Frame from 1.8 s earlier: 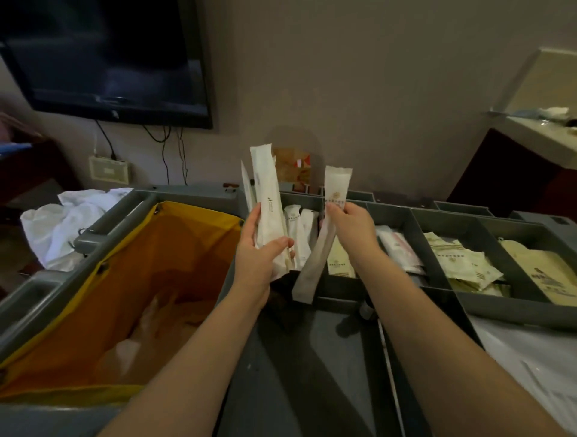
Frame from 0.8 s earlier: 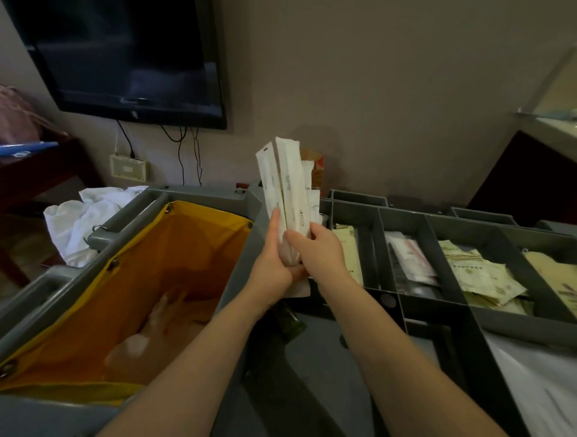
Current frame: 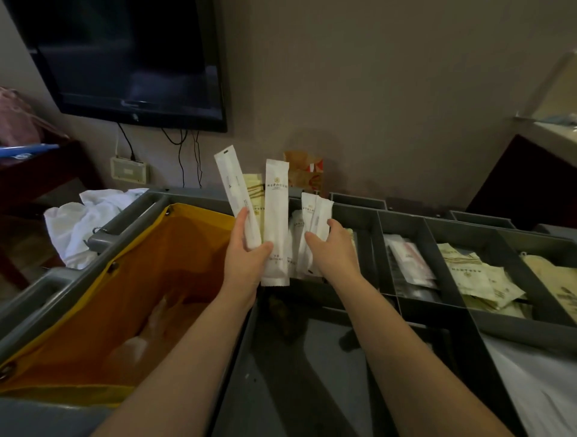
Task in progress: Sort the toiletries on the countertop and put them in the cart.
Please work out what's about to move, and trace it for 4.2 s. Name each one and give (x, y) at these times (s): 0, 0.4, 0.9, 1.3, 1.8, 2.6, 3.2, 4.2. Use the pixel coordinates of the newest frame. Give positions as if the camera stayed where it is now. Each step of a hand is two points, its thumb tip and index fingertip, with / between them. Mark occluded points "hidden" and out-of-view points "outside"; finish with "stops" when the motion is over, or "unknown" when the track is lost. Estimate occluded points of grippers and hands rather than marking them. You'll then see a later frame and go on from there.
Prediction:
long white packet: (315, 234) (312, 226) (303, 230) hidden hidden hidden hidden hidden
long white packet with logo: (276, 223) (278, 223) (273, 221) (287, 216) (302, 241) hidden hidden hidden
narrow white packet: (238, 196) (239, 196) (234, 197) (244, 192) (252, 192) (307, 201) (301, 234) (314, 241)
long yellow striped packet: (256, 203) (257, 199) (252, 203) (264, 209) (272, 225) (293, 198) (257, 227) (359, 252)
left hand: (271, 241)/(247, 205) (272, 241)/(247, 205) (269, 239)/(242, 205) (276, 237)/(237, 208) (272, 242)/(251, 214) (299, 253)/(280, 212) (268, 241)/(243, 211) (292, 255)/(294, 225)
right hand: (309, 227)/(323, 214) (298, 228)/(300, 208) (303, 219)/(304, 217) (290, 223)/(292, 222) (306, 255)/(300, 242) (287, 230)/(300, 220) (307, 236)/(314, 217) (365, 236)/(368, 232)

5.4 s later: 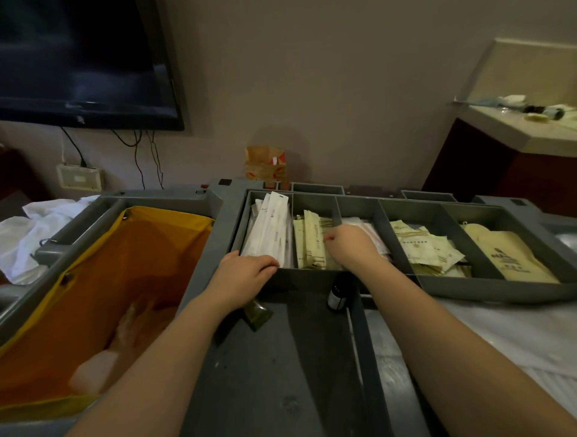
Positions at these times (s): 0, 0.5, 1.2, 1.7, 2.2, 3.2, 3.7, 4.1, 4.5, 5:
left hand: (274, 264)/(279, 262) (427, 280)/(433, 275) outside outside outside outside outside outside outside outside
right hand: (330, 239)/(327, 242) (528, 248)/(506, 243) unknown

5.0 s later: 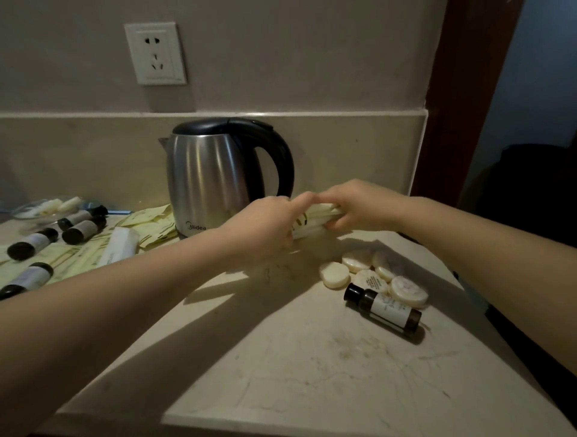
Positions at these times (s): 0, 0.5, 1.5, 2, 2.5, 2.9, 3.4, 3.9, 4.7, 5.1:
long white packet: hidden hidden (172, 192) (79, 206) hidden hidden hidden hidden hidden hidden
long white packet: hidden hidden (151, 171) (55, 211) hidden hidden hidden hidden hidden hidden
long yellow striped packet: (300, 225) (255, 201) (133, 342) outside hidden hidden hidden hidden hidden hidden
long yellow striped packet: hidden hidden (129, 171) (31, 250) hidden hidden hidden hidden hidden hidden
left hand: (294, 226)/(322, 189) (267, 219)/(284, 160) (160, 209)/(149, 185) (140, 295)/(134, 260) unknown
right hand: (324, 227)/(299, 208) (295, 208)/(272, 186) (142, 241)/(180, 197) (81, 368)/(92, 281) unknown

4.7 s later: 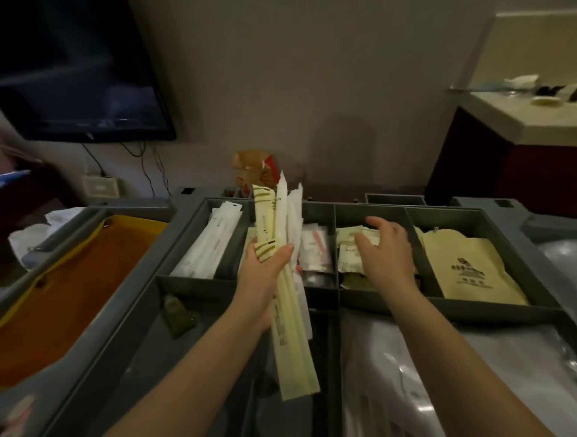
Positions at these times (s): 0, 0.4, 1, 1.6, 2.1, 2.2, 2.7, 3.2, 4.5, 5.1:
long white packet: (297, 248) (262, 240) (212, 228) (175, 232) hidden hidden hidden hidden hidden hidden
long white packet: (281, 221) (246, 218) (137, 216) (149, 222) (167, 238) (191, 235) (208, 228) hidden hidden hidden
long yellow striped packet: (287, 323) (244, 324) (135, 301) (140, 307) (145, 301) (139, 300) (141, 302) (193, 262) (240, 251) hidden
long yellow striped packet: (265, 223) (239, 218) (144, 215) (164, 221) (152, 221) (147, 220) (155, 224) (180, 210) (273, 229) (261, 232)
square yellow sachet: hidden hidden (148, 218) (143, 223) (140, 226) (136, 225) (140, 229) (179, 196) (177, 234) (246, 233)
left hand: (295, 244)/(279, 230) (251, 244)/(238, 223) (138, 234)/(135, 220) (146, 237)/(145, 221) (132, 237)/(137, 225) (128, 236)/(130, 222) (136, 239)/(135, 224) (166, 212)/(172, 206) (168, 240)/(172, 233) (238, 240)/(241, 229)
right hand: (355, 230)/(363, 216) (250, 240)/(253, 241) (202, 209)/(224, 196) (158, 222)/(166, 222) (156, 243)/(168, 241) (181, 230)/(196, 220) (205, 239)/(209, 237) (176, 246)/(181, 247) (246, 237)/(264, 224) (253, 242)/(253, 232)

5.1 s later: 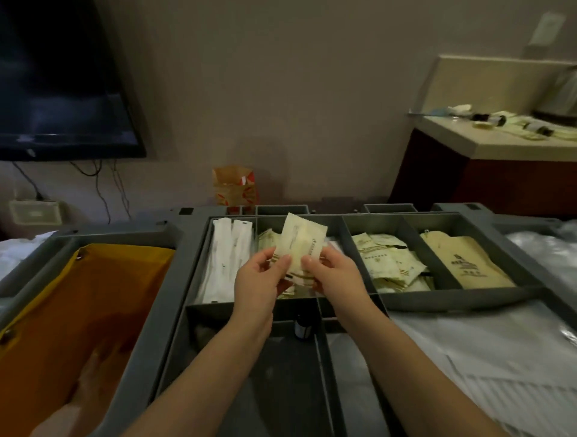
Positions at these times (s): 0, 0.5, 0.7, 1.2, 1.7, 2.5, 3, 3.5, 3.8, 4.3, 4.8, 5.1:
square yellow sachet: (299, 248) (383, 246) (373, 246) (425, 294) hidden hidden hidden hidden hidden hidden hidden hidden
left hand: (286, 256)/(284, 245) (318, 263)/(323, 259) (306, 268)/(314, 266) (357, 354)/(377, 358) outside outside outside outside outside outside outside outside
right hand: (302, 257)/(299, 247) (389, 243)/(395, 233) (383, 243)/(387, 227) (511, 361)/(501, 337) outside outside outside outside outside outside outside outside

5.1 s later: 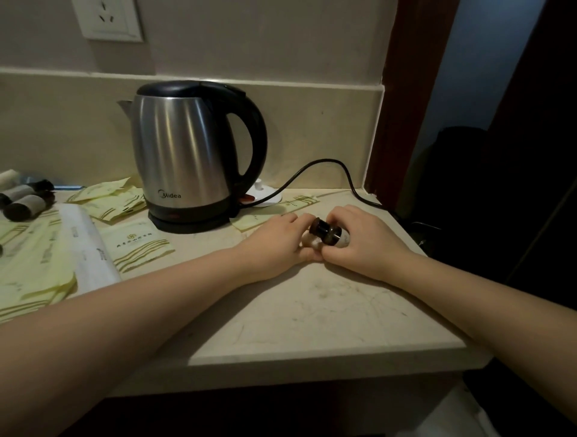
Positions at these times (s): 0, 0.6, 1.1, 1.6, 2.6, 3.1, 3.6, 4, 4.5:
small dark bottle with white label: (332, 234) (335, 190) (257, 266) hidden hidden hidden hidden hidden hidden
bunch of small round soaps: (309, 240) (304, 205) (159, 336) hidden hidden hidden hidden hidden hidden
left hand: (328, 252)/(319, 221) (295, 192)/(323, 201) (189, 285)/(211, 240) unknown
right hand: (312, 247)/(323, 231) (304, 183)/(302, 192) (206, 247)/(182, 274) unknown

